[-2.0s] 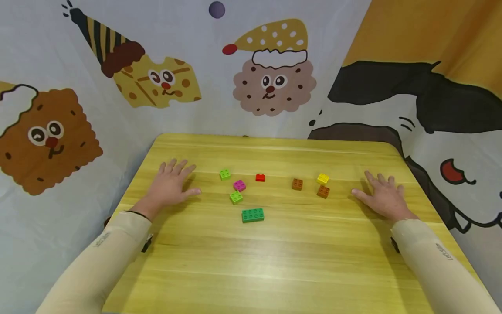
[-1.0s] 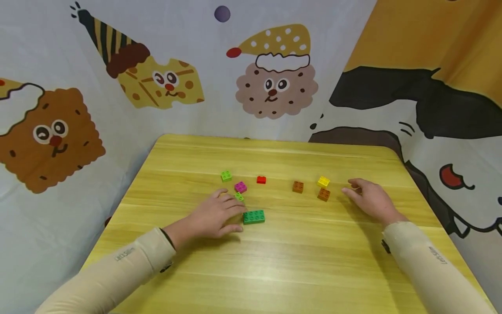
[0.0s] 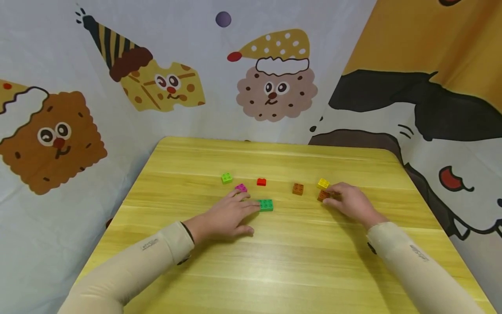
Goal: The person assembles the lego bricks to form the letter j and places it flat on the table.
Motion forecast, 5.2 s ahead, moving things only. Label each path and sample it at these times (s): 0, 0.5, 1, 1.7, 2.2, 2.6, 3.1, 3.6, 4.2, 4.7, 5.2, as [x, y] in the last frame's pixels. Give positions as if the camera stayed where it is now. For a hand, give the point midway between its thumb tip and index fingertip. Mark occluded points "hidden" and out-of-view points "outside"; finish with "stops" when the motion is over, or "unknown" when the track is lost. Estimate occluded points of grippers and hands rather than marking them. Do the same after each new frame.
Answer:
brown square lego brick: [322, 196] [321, 196] [317, 196] [291, 201] [280, 201] stops
left hand: [259, 220] [259, 210] [260, 211] stops
right hand: [327, 197] [324, 197] [319, 197] [293, 201] [279, 203] [277, 205] [277, 205] [277, 206] [273, 205] [271, 200] [273, 201]

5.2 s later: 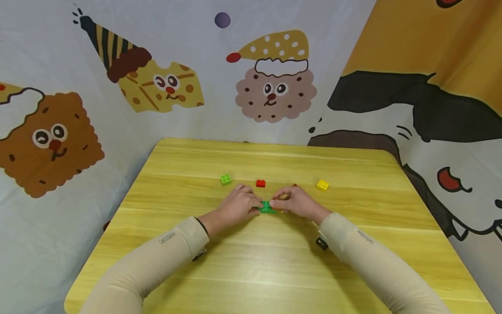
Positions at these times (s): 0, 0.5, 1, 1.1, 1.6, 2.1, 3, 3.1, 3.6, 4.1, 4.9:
brown square lego brick: [296, 186] [296, 186] [296, 186] [296, 186] [296, 186] [296, 186] [296, 186] [296, 186] [296, 186] [294, 189] [279, 193]
lime green square lego brick: hidden hidden [237, 203] [237, 203] [239, 202] [254, 201] stops
left hand: [263, 212] [261, 210] [242, 209] [240, 207] [243, 206] [260, 204] [265, 207] stops
right hand: [272, 203] [273, 203] [273, 203] [273, 202] [272, 202] [273, 202] [273, 202] [273, 202] [284, 194] [299, 190] [282, 196]

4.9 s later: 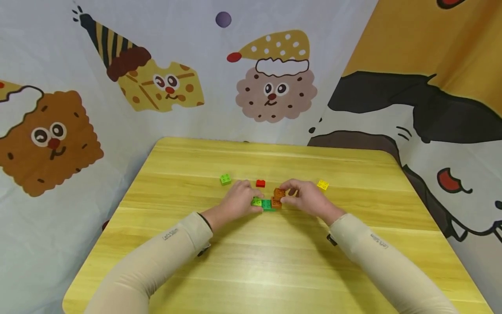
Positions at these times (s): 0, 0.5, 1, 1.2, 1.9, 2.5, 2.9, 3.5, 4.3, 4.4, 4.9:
yellow square lego brick: [323, 185] [323, 185] [323, 185] [323, 185] [323, 185] [323, 185] [323, 185] [323, 185] [321, 185] [319, 185] [285, 189]
right hand: [282, 196] [279, 194] [276, 195] [276, 196] [275, 197] [275, 194] [286, 190] [333, 183] [324, 188] [323, 187] [290, 191]

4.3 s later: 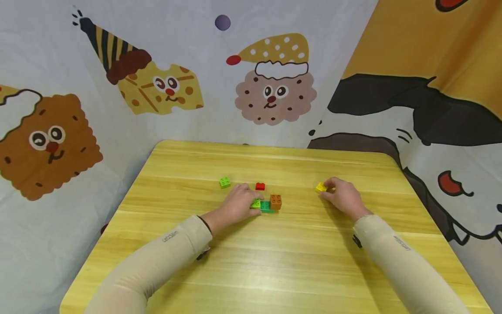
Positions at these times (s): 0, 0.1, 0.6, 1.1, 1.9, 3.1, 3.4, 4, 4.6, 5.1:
yellow square lego brick: [321, 188] [319, 187] [285, 192] [277, 197] stops
right hand: [325, 191] [323, 190] [289, 194] [281, 197] [277, 190] [274, 194] stops

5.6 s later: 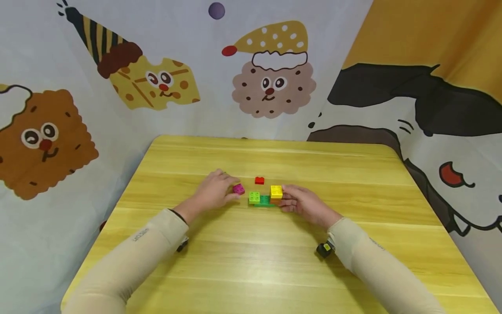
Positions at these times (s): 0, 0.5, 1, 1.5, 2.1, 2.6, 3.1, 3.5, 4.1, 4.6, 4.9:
magenta square lego brick: [238, 188] [239, 189] [276, 187] [277, 188] [277, 189] [276, 189] [275, 187] [274, 184] stops
left hand: [241, 190] [244, 189] [280, 190] [281, 191] [280, 191] [281, 191] [280, 190] [278, 186] [265, 176] [228, 177] [226, 177]
right hand: [280, 189] [282, 191] [281, 194] [282, 194] [279, 187] [275, 190] [274, 189] [272, 184] stops

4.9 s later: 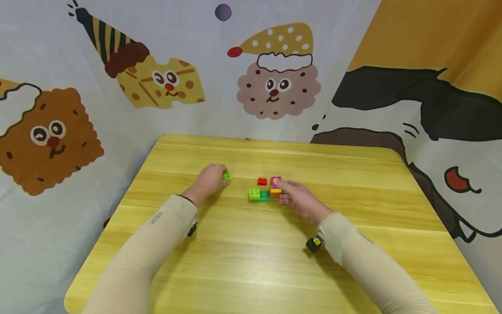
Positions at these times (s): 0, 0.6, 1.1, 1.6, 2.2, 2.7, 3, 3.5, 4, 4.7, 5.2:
long dark green lego brick: [264, 197] [264, 197] [264, 198] [264, 198] [264, 198] [263, 197] [263, 197] [262, 197] [264, 202] [266, 219] [267, 219]
brown square lego brick: [275, 197] [275, 197] [276, 198] [274, 197] [274, 197] [274, 198] [274, 197] [272, 196] [275, 199] [276, 212] [276, 212]
brown square lego brick: [275, 194] [275, 194] [276, 194] [274, 195] [274, 195] [274, 196] [274, 195] [273, 191] [276, 193] [276, 207] [276, 206]
lime green square lego brick: [254, 193] [255, 194] hidden hidden hidden [253, 196] [253, 192] [253, 192] [257, 195] [256, 210] [256, 210]
magenta square lego brick: [276, 183] [276, 182] [277, 186] hidden hidden [275, 188] [275, 187] [273, 182] [277, 180] [277, 195] [276, 196]
lime green square lego brick: [227, 175] [264, 170] [277, 178] [276, 179] [276, 180] [276, 179] [276, 179] [274, 175] [278, 172] [276, 190] [277, 189]
left hand: [229, 177] [268, 172] [281, 180] [281, 182] [281, 183] [260, 182] [254, 194] [256, 197] [260, 200] [261, 216] [260, 217]
right hand: [275, 183] [283, 178] [282, 179] [277, 180] [277, 180] [278, 180] [284, 177] [277, 175] [282, 172] [281, 188] [280, 186]

